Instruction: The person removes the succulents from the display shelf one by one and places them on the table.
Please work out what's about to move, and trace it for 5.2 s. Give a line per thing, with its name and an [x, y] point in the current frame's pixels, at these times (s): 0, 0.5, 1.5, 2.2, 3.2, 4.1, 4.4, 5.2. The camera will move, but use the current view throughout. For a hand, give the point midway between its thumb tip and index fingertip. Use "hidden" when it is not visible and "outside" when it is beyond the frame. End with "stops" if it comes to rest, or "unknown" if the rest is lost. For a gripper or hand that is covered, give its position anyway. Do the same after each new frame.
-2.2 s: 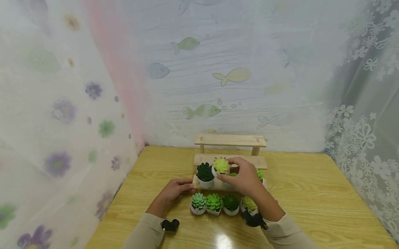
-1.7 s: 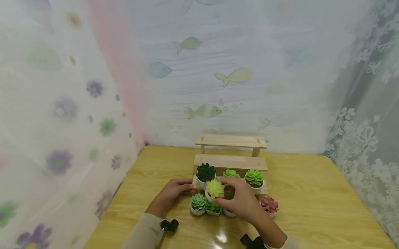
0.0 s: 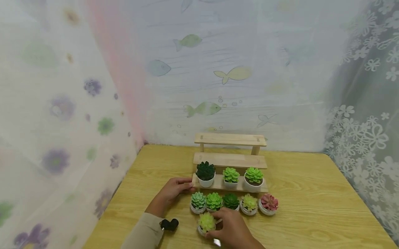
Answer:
right hand: [204, 226] [204, 225] [205, 221] [217, 205] [250, 175] [249, 179] stops

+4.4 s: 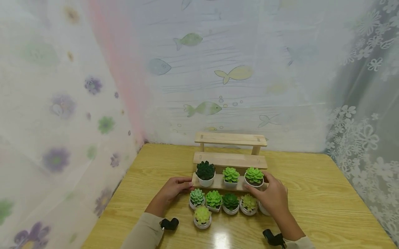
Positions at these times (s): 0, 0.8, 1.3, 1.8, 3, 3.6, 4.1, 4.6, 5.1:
bright green succulent in round white pot: [254, 178] [252, 178] [246, 187] [240, 197] [224, 221] [221, 221] [221, 220] stops
right hand: [249, 178] [247, 179] [242, 186] [234, 197] [221, 222] stops

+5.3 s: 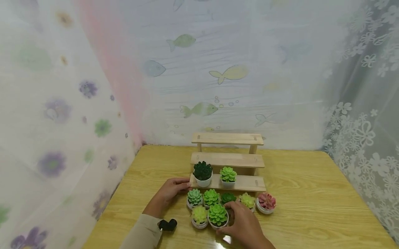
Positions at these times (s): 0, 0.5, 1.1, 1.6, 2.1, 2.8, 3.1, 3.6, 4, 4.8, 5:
right hand: [217, 220] [217, 218] [220, 210] [225, 193] [229, 179] [228, 174] [226, 175] [225, 177] [226, 177] [231, 179] [232, 180]

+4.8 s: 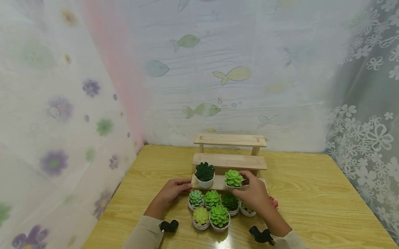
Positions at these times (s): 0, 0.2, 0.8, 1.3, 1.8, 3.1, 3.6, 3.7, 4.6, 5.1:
light green succulent in square white pot: [234, 181] [235, 181] [240, 189] [245, 197] [243, 208] [239, 221] stops
right hand: [233, 181] [234, 181] [240, 189] [245, 199] [244, 210] [239, 223] [239, 224] [239, 224] [244, 212] [236, 196]

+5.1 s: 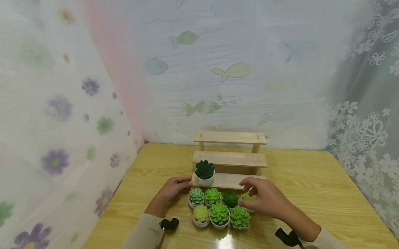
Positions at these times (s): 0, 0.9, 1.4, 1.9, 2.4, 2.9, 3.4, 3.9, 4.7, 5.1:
dark green succulent in round white pot: [204, 173] [204, 173] [204, 173] [205, 172] [205, 172] [212, 170] [227, 175] [242, 184] [258, 200] [262, 206]
right hand: [236, 194] [216, 178] [206, 174] [204, 174] [204, 173] [210, 170] [224, 175] [239, 183] [255, 200] [258, 207]

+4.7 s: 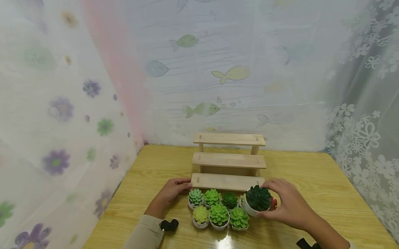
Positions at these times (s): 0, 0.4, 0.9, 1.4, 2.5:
dark green succulent in round white pot: [257, 201] [261, 207] [265, 210] [263, 218] [261, 221]
right hand: [254, 201] [257, 207] [261, 211] [260, 219] [259, 221]

